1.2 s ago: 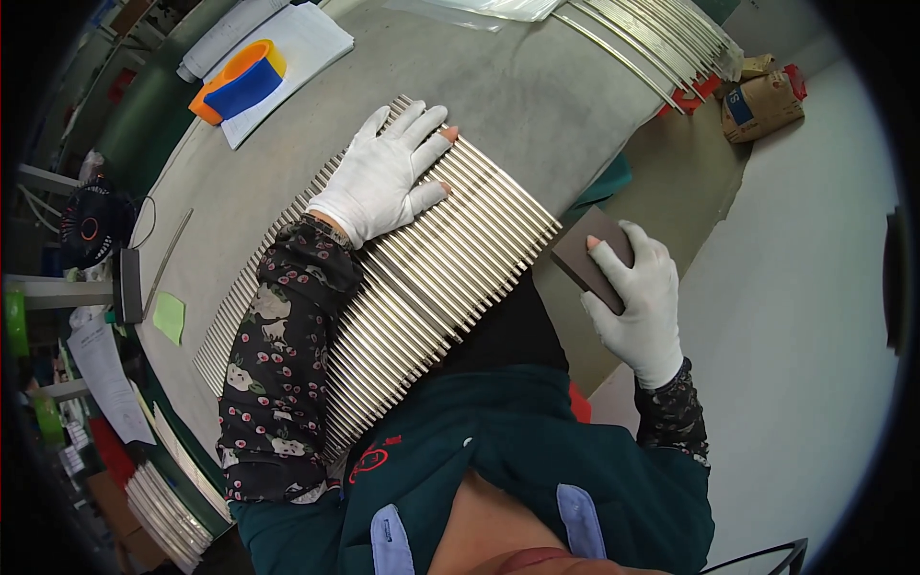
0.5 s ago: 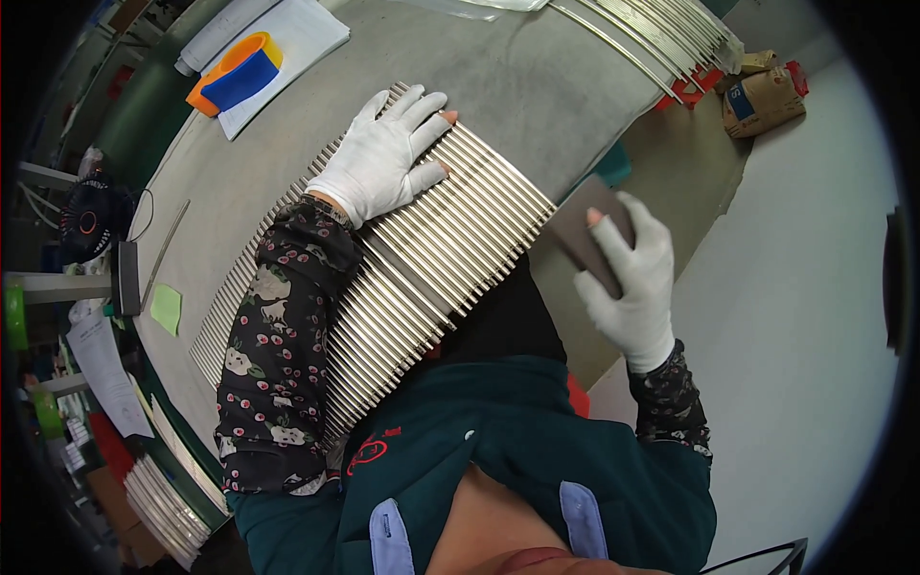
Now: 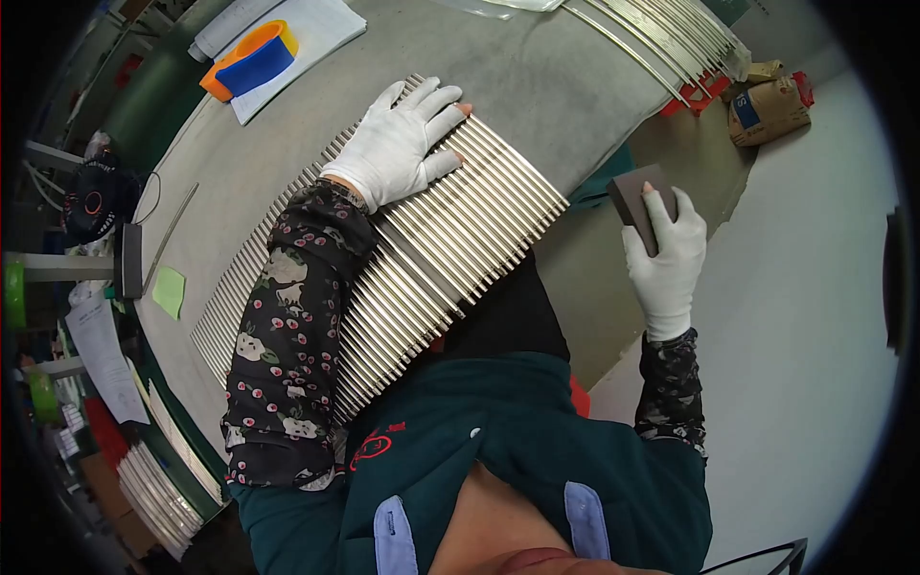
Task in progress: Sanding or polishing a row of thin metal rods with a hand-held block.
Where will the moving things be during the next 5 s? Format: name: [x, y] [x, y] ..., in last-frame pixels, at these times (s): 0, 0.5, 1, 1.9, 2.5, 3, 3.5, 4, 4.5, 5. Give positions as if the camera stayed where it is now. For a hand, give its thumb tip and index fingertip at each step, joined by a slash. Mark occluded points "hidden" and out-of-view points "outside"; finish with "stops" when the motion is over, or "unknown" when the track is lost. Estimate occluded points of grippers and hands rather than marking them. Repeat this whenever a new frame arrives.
dark brown sanding block: [643, 203] [598, 214] [597, 225] [604, 267] [558, 297] [484, 308] [605, 229] [607, 231] [592, 206] [407, 373]
row of thin shiny metal rods: [397, 250] [392, 249] [398, 243] [375, 271] [373, 274] [371, 271] [346, 286] [360, 268] [345, 274] [352, 264]
left hand: [453, 154]/[462, 106] [499, 143]/[491, 93] [501, 144]/[489, 98] [361, 258]/[365, 189] [402, 262]/[409, 185] [403, 251]/[407, 182] [302, 331]/[288, 242] [316, 312]/[299, 236] [269, 366]/[240, 301] [319, 325]/[304, 262]
right hand: [617, 241]/[632, 194] [588, 256]/[599, 200] [596, 264]/[591, 214] [604, 293]/[609, 247] [549, 340]/[546, 294] [510, 326]/[496, 282] [592, 259]/[601, 203] [601, 261]/[611, 206] [591, 234]/[593, 186] [439, 399]/[388, 372]

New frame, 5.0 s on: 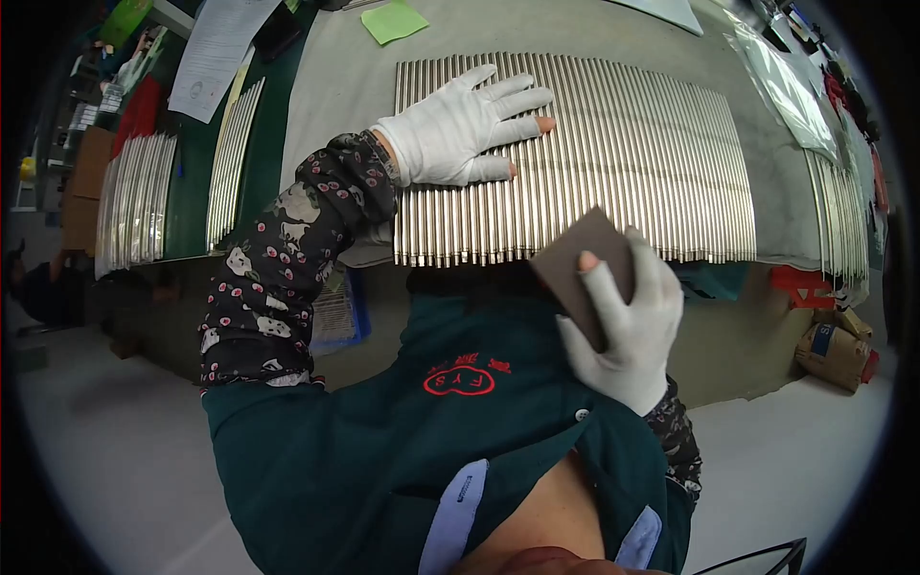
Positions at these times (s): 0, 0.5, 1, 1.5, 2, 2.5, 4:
dark brown sanding block: [585, 273] [548, 259] [706, 267] [616, 271] [642, 244] [481, 263] [780, 205]
row of thin shiny metal rods: [586, 158] [589, 156] [588, 155] [587, 154] [580, 152] [591, 150] [620, 168]
right hand: [572, 318]/[588, 256] [563, 301]/[569, 245] [665, 285]/[697, 243] [636, 294]/[664, 251] [604, 279]/[617, 222] [521, 296]/[514, 235] [785, 210]/[793, 202]

